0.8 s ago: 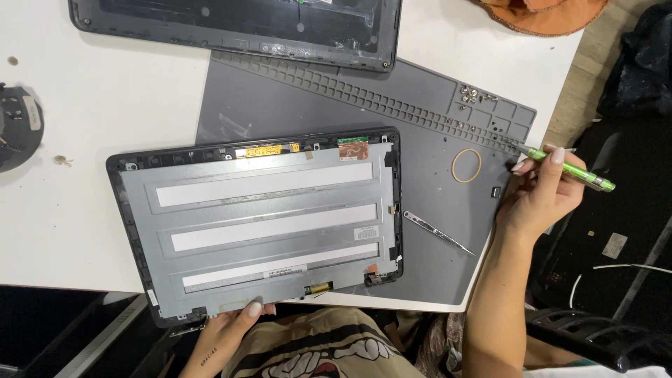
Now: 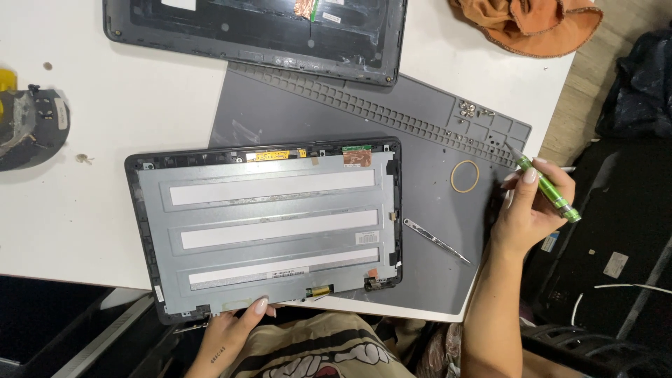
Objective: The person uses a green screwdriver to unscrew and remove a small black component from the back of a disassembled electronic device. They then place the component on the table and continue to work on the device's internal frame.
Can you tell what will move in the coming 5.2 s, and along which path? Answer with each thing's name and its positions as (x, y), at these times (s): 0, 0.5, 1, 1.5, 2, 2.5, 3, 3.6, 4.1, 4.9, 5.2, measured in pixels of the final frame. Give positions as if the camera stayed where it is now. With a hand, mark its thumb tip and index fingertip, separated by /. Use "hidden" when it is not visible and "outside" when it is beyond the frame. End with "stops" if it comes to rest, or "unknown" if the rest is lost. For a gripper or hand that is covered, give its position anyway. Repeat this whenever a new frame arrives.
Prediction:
green screwdriver: (545, 186) (549, 191) (570, 198) (525, 273) (498, 303) (501, 313) (485, 317) (408, 304) (420, 283) (353, 298) (286, 303)
laptop display panel with silver back and black frame: (269, 226) (270, 226) (278, 222) (270, 231) (270, 231) (270, 231) (270, 231) (278, 230) (283, 227) (242, 228) (195, 225)
left hand: (263, 298)/(277, 318) (264, 300)/(278, 320) (267, 294)/(276, 321) (273, 330)/(275, 329) (191, 358)/(202, 367) (102, 351)/(125, 359) (135, 336)/(144, 340) (183, 336)/(155, 319) (169, 335)/(158, 338) (179, 332)/(150, 333) (181, 326)/(149, 333)
right hand: (532, 171)/(536, 169) (538, 176)/(535, 179) (572, 187)/(563, 192) (518, 258)/(518, 245) (498, 302)/(485, 274) (520, 336)/(501, 296) (481, 311)/(477, 289) (378, 290)/(398, 298) (394, 279)/(406, 276) (356, 314)/(349, 305) (275, 313)/(276, 294)

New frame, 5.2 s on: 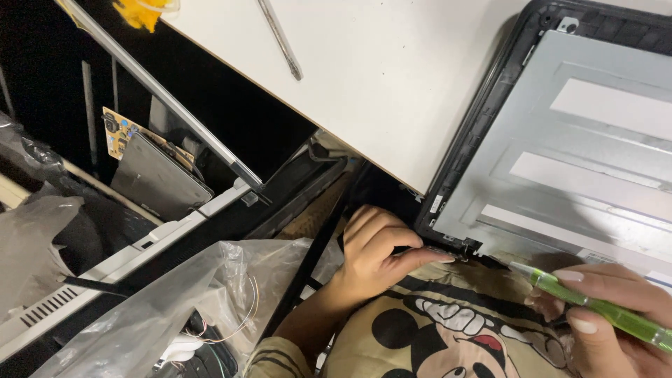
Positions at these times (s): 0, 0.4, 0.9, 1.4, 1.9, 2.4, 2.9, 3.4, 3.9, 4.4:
green screwdriver: (598, 306) (565, 302) (546, 296) (543, 289) (553, 303) (551, 323) (534, 320) (515, 304) (510, 315) (564, 348)
laptop display panel with silver back and black frame: (593, 168) (576, 159) (550, 159) (541, 150) (538, 148) (533, 148) (534, 153) (525, 150) (525, 156) (535, 180)
left hand: (450, 255)/(415, 244) (450, 253)/(412, 242) (452, 255)/(418, 236) (452, 255)/(413, 235) (452, 256)/(400, 239) (450, 254)/(403, 243) (449, 256)/(403, 243) (440, 252)/(393, 239) (439, 254)/(389, 248) (396, 241)/(370, 251)
right hand: (576, 307)/(572, 277) (525, 292)/(537, 275) (529, 297)/(517, 274) (533, 289)/(524, 272) (541, 303)/(516, 288) (541, 341)/(528, 305) (523, 334)/(511, 298) (511, 321)/(500, 282) (506, 338)/(502, 299) (552, 355)/(553, 321)

